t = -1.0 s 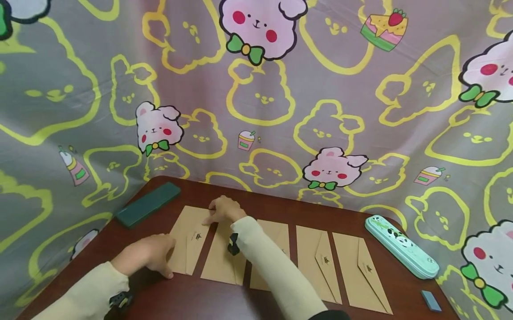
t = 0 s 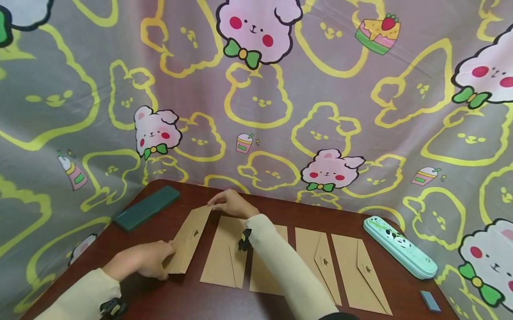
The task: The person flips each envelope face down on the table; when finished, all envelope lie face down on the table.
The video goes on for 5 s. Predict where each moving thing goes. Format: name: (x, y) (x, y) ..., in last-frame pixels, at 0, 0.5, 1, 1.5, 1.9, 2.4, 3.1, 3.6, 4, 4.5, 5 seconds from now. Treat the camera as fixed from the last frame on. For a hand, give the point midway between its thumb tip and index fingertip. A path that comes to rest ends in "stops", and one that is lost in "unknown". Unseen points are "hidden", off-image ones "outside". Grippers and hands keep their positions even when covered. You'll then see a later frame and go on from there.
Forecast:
brown paper envelope: (189, 239) (188, 237) (187, 239) (186, 236) (184, 238) (183, 229) (183, 245) stops
brown paper envelope: (225, 252) (225, 252) (225, 252) (225, 252) (225, 252) (225, 252) (225, 252) (225, 252) (225, 252) (233, 251) (234, 246)
right hand: (208, 208) (198, 197) (196, 199) (201, 201) (200, 214) (206, 204) (203, 215) (221, 216) (247, 230) (251, 220) (244, 213)

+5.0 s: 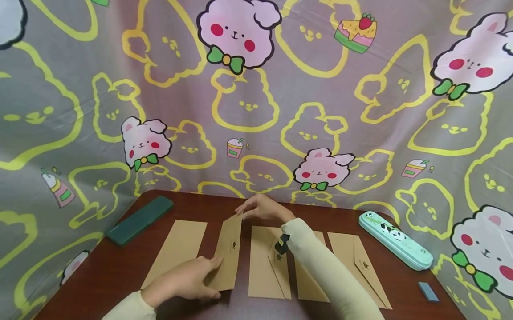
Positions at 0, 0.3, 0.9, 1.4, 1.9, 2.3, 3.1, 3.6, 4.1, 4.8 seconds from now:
left hand: (221, 277) (223, 275) (227, 256) (216, 263) (216, 261) (212, 255) (206, 265) (201, 286) (214, 278) (254, 293)
right hand: (238, 217) (229, 213) (227, 213) (231, 219) (229, 228) (235, 219) (239, 211) (237, 225) (248, 220) (277, 229)

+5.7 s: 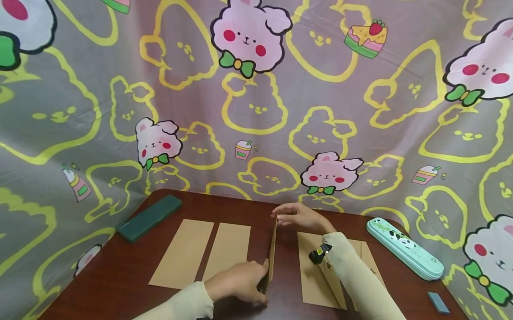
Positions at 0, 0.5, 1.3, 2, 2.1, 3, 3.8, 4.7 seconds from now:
brown paper envelope: (272, 253) (271, 255) (273, 249) (274, 251) (275, 250) (272, 264) (272, 253) (272, 253)
brown paper envelope: (317, 275) (317, 275) (317, 275) (317, 275) (317, 275) (317, 275) (317, 275) (328, 271)
left hand: (268, 282) (271, 275) (267, 267) (266, 269) (264, 269) (251, 294) (295, 291) (311, 301)
right hand: (276, 217) (272, 214) (274, 223) (275, 230) (278, 227) (281, 232) (321, 238) (331, 235)

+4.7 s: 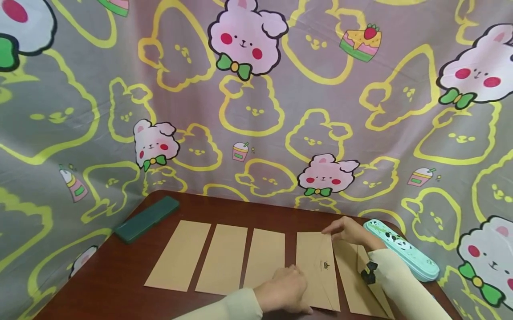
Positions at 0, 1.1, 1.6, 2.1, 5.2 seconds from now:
brown paper envelope: (317, 268) (305, 262) (307, 257) (309, 257) (311, 263)
brown paper envelope: (360, 282) (360, 282) (360, 282) (360, 282) (377, 281)
left hand: (307, 302) (316, 275) (309, 285) (310, 284) (351, 310)
right hand: (327, 236) (308, 223) (308, 218) (306, 238) (368, 242)

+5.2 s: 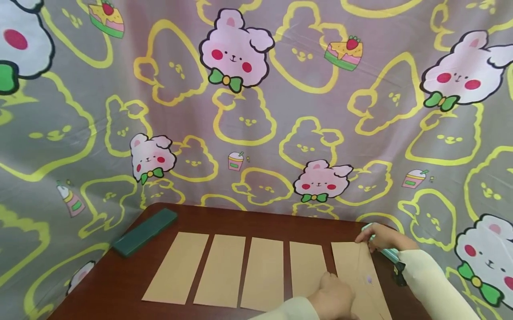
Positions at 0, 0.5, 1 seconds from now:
brown paper envelope: (361, 279) (351, 268) hidden
right hand: (366, 246) (348, 232) unknown

